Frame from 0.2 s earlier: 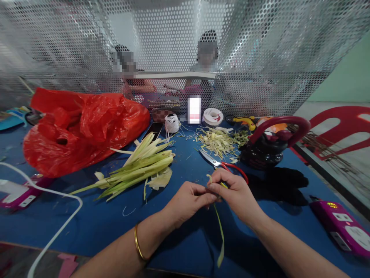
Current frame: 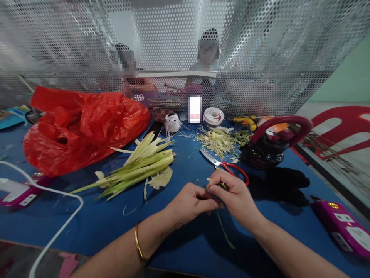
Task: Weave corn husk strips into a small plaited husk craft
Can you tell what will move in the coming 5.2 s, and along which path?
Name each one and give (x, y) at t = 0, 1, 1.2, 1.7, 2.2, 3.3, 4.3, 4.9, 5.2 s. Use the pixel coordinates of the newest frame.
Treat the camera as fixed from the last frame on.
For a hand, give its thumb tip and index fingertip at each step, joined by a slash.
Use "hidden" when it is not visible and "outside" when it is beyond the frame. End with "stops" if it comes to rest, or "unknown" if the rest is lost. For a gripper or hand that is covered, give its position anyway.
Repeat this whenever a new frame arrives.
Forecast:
small plait of green corn husk strips: (213, 195) (206, 187) (205, 187) (208, 189) (205, 188) (201, 182) (205, 181) (210, 186) (211, 189)
left hand: (223, 203)/(213, 215) (209, 178)/(207, 193) (210, 179)/(204, 191) (217, 187)/(207, 195) (214, 186)/(206, 192) (208, 181)/(203, 178) (211, 181)/(206, 188) (218, 185)/(213, 200) (218, 189)/(215, 201)
right hand: (209, 185)/(212, 192) (207, 183)/(209, 191) (208, 184)/(210, 189) (210, 184)/(214, 191) (211, 180)/(212, 187) (197, 195)/(207, 207) (211, 185)/(212, 194) (210, 180)/(206, 183) (206, 183)/(206, 184)

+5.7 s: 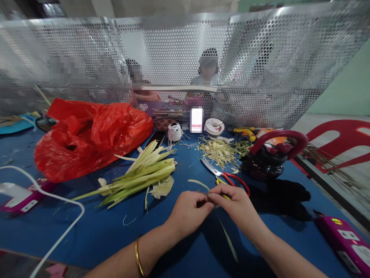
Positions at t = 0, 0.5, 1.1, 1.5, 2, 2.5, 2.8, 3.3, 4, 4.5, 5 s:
small plait of green corn husk strips: (211, 198) (211, 199) (210, 192) (210, 197) (202, 185) (204, 188) (198, 183) (206, 189) stops
left hand: (213, 203)/(215, 215) (222, 209)/(215, 219) (212, 190)/(210, 202) (218, 200)/(213, 205) (206, 185)/(205, 183) (210, 190)/(207, 186) (202, 185)/(199, 179) (204, 189)/(206, 184) (207, 189)/(208, 191) (206, 188)/(209, 189) (209, 188)/(204, 194)
right hand: (208, 195)/(208, 200) (210, 194)/(214, 203) (210, 188)/(211, 195) (210, 190)/(216, 198) (208, 198)/(207, 202) (203, 203)/(209, 216) (208, 194)/(210, 206) (208, 192)/(207, 194) (206, 193)/(205, 197) (207, 193)/(205, 197) (211, 194)/(209, 197)

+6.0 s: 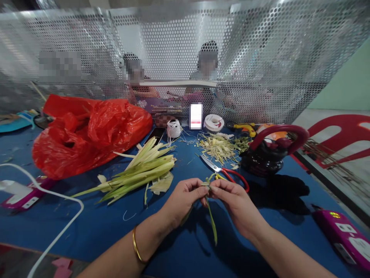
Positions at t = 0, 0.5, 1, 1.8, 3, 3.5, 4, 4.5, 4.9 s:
left hand: (213, 187)/(209, 196) (214, 192)/(205, 198) (208, 185)/(205, 197) (209, 184)/(205, 189) (206, 183)/(207, 188) (201, 175)/(212, 190) (221, 198)/(214, 206) (209, 188)/(214, 183) (213, 194)/(214, 176)
right hand: (210, 186)/(210, 191) (212, 190)/(208, 195) (211, 189)/(206, 190) (207, 190)/(207, 193) (208, 188)/(208, 191) (213, 177)/(207, 187) (211, 183)/(214, 188) (210, 182)/(207, 179) (209, 185)/(209, 191)

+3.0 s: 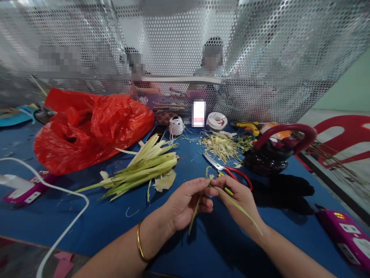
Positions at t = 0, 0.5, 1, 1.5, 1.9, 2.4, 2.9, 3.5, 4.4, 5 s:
small plait of green corn husk strips: (209, 184) (208, 186) (215, 188) (210, 179) (212, 183) (209, 184) (213, 192) (200, 185) (206, 189) (212, 187)
left hand: (210, 181)/(212, 186) (206, 173)/(216, 188) (226, 196)/(219, 204) (213, 186)/(218, 181) (218, 192)/(218, 174) (212, 183)/(213, 183) (226, 199)/(221, 203) (205, 176)/(204, 178) (215, 184)/(210, 188) (212, 185)/(212, 187)
right hand: (212, 186)/(212, 188) (218, 175)/(211, 185) (215, 181)/(218, 186) (214, 180)/(211, 177) (213, 183)/(213, 189) (213, 183)/(212, 192) (211, 186)/(210, 191) (208, 207)/(199, 211) (205, 206)/(199, 210) (210, 184)/(216, 194)

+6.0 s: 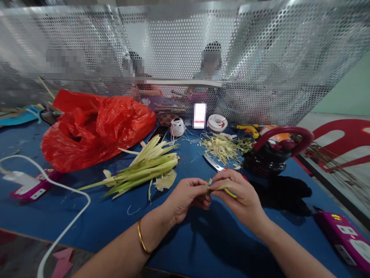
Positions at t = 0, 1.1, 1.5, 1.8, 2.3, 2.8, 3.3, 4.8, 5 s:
left hand: (215, 188)/(211, 192) (212, 196)/(219, 194) (216, 192)/(212, 182) (216, 188)/(209, 184) (210, 182)/(207, 179) (210, 183)/(208, 178) (209, 182)/(205, 179) (209, 188)/(210, 183) (211, 187)/(211, 184)
right hand: (215, 189)/(211, 191) (211, 184)/(219, 190) (212, 181)/(219, 189) (212, 181)/(219, 189) (216, 188)/(213, 185) (222, 181)/(226, 195) (213, 190)/(215, 204) (209, 186)/(215, 198) (223, 179)/(223, 183)

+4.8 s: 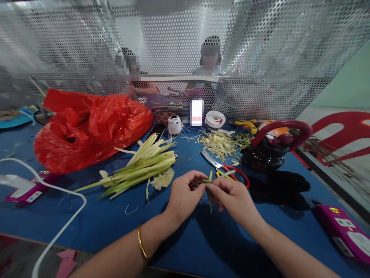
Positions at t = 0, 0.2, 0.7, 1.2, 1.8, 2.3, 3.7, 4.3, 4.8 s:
small plait of green corn husk strips: (208, 183) (209, 184) (215, 195) (219, 207) (208, 185) (205, 182) (203, 180) (203, 178) (205, 176)
left hand: (207, 185)/(208, 180) (208, 185)/(209, 182) (213, 199)/(217, 196) (224, 214)/(227, 209) (212, 180)/(213, 187) (204, 174)/(204, 181) (204, 173)/(205, 175) (210, 180)/(206, 176) (210, 179)/(209, 176)
right hand: (206, 184)/(213, 196) (221, 176)/(220, 181) (212, 180)/(217, 187) (224, 164)/(224, 171) (217, 176)/(212, 173) (218, 176)/(212, 173) (196, 202)/(203, 216) (196, 203)/(206, 217) (213, 181)/(211, 181)

